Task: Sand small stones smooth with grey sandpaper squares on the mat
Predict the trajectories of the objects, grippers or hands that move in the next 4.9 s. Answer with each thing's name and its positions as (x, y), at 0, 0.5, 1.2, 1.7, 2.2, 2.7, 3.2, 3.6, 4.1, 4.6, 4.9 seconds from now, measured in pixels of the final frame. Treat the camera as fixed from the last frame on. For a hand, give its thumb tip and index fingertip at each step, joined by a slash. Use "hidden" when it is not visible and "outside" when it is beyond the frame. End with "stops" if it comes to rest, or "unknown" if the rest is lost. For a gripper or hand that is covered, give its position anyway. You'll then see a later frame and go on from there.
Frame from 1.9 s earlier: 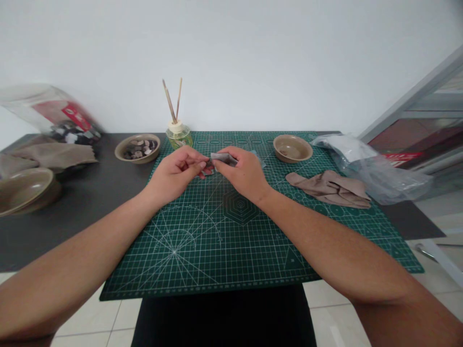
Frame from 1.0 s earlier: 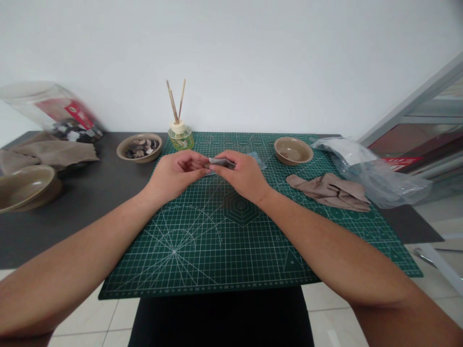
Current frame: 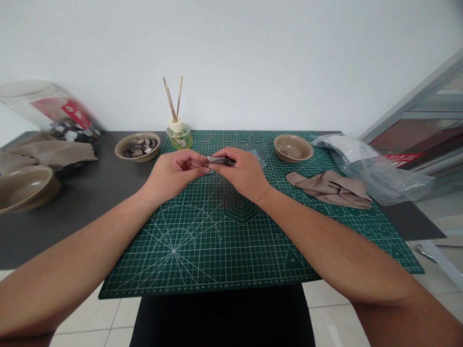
grey sandpaper square: (219, 160) (220, 159) (220, 161) (220, 158) (220, 158) (233, 143) (226, 147) (199, 199) (188, 221) (185, 198) (193, 174)
small dark stone: (206, 164) (206, 164) (206, 164) (205, 164) (202, 157) (183, 153) (162, 148) (173, 152) (165, 156) (188, 168) (172, 148)
left hand: (215, 171)/(208, 165) (214, 172)/(208, 165) (215, 171)/(207, 165) (214, 171)/(207, 165) (205, 163)/(204, 157) (174, 139)/(163, 147) (182, 154)/(166, 150) (193, 159)/(178, 156) (186, 168)/(169, 166) (199, 181)/(188, 176) (198, 171)/(178, 153)
right hand: (208, 165)/(207, 164) (208, 164)/(210, 166) (208, 166)/(209, 166) (208, 165)/(211, 164) (208, 164)/(211, 164) (234, 138)/(236, 141) (228, 147)/(231, 148) (198, 196)/(195, 198) (193, 211)/(185, 214) (192, 186)/(193, 194) (200, 180)/(196, 184)

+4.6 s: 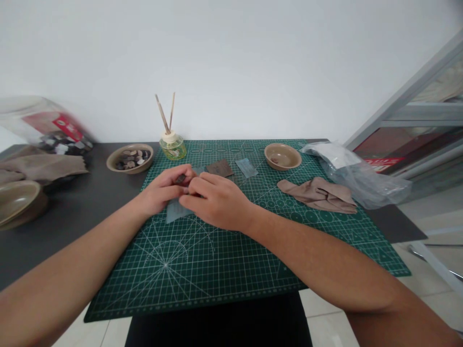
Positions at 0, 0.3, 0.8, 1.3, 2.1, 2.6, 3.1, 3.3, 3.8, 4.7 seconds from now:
grey sandpaper square: (177, 209) (186, 185) (180, 177) (175, 182) hidden hidden hidden hidden hidden hidden
small dark stone: (180, 179) (164, 161) (164, 159) hidden hidden hidden hidden hidden hidden hidden
left hand: (191, 192)/(180, 187) (190, 182)/(171, 165) (176, 166)/(166, 161) (172, 175)/(165, 168) (203, 187)/(191, 178) (197, 187)/(187, 179) (195, 188)/(188, 180) (196, 188)/(187, 180) (196, 188)/(186, 180) (182, 164)/(181, 168)
right hand: (184, 197)/(185, 205) (192, 191)/(189, 194) (189, 218)/(195, 216) (196, 199)/(202, 201) (219, 174)/(220, 163) (222, 172)/(229, 163) (211, 181)/(216, 165) (212, 182)/(220, 168) (237, 172)/(241, 163) (231, 162)/(236, 148)

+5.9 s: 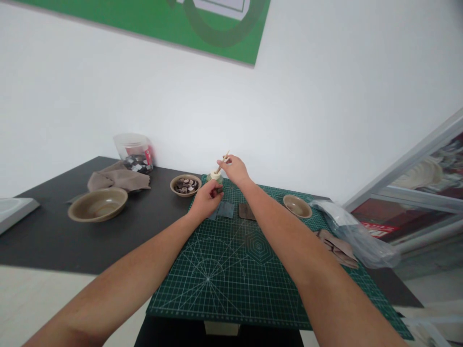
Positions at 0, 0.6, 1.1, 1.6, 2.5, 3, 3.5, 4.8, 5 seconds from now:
wooden reed sticks: (223, 163) (224, 164) (225, 162) (225, 162) (228, 157) (243, 155) (259, 179) (266, 196) (264, 196)
left hand: (222, 194)/(221, 192) (223, 196)/(222, 194) (222, 197)/(221, 196) (223, 198)/(222, 196) (218, 192)/(220, 189) (221, 189)/(222, 187) (228, 197)/(227, 192) (237, 205)/(232, 197) (238, 208)/(233, 200)
right hand: (218, 161)/(221, 160) (221, 160)/(223, 165) (222, 160)/(224, 162) (224, 157)/(225, 159) (226, 150)/(228, 156) (247, 141)/(248, 149) (272, 165)/(269, 174) (271, 186)/(272, 193) (270, 186)/(271, 193)

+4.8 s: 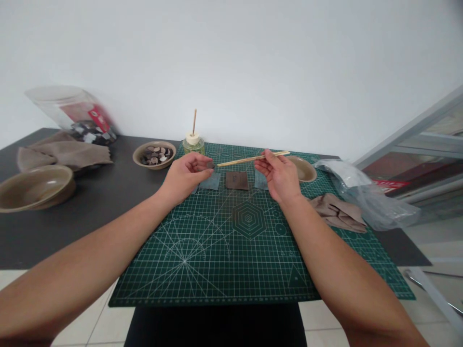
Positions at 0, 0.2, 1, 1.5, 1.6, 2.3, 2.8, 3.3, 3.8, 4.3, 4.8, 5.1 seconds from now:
wooden reed sticks: (253, 159) (251, 160) (246, 164) (246, 164) (248, 162) (252, 157) (240, 129) (215, 107) (201, 115) (200, 112) (196, 107) (193, 110)
right hand: (261, 146)/(263, 155) (261, 146)/(262, 155) (255, 149)/(257, 158) (255, 149)/(257, 159) (256, 148)/(259, 158) (264, 145)/(265, 154) (250, 117)/(253, 126) (215, 99)/(218, 104) (199, 106)/(202, 111) (196, 104)/(201, 113) (190, 103)/(196, 111) (186, 113)/(193, 118)

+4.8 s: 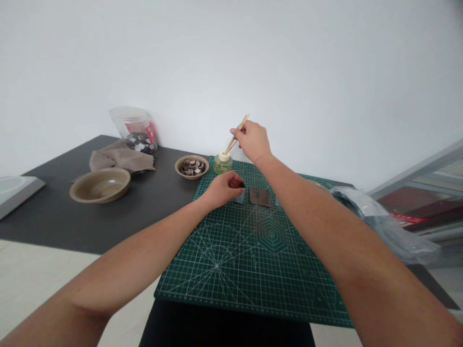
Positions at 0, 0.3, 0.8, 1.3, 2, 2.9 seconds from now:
wooden reed sticks: (237, 133) (233, 135) (228, 138) stops
right hand: (231, 129)/(235, 136) (224, 136)/(231, 140) (220, 145)/(227, 145) (232, 168)/(240, 170) (240, 191)/(247, 186) (306, 190)/(309, 184)

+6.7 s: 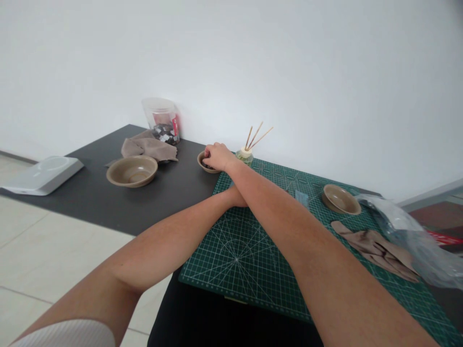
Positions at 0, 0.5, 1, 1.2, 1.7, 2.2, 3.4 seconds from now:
small dark stone: hidden hidden (205, 152) (211, 146) (263, 176) (277, 189) hidden
right hand: (205, 160)/(205, 157) (203, 160)/(204, 163) (204, 151)/(204, 152) (209, 149)/(203, 146) (259, 178)/(259, 170) (271, 196)/(280, 192) (288, 197)/(291, 192)

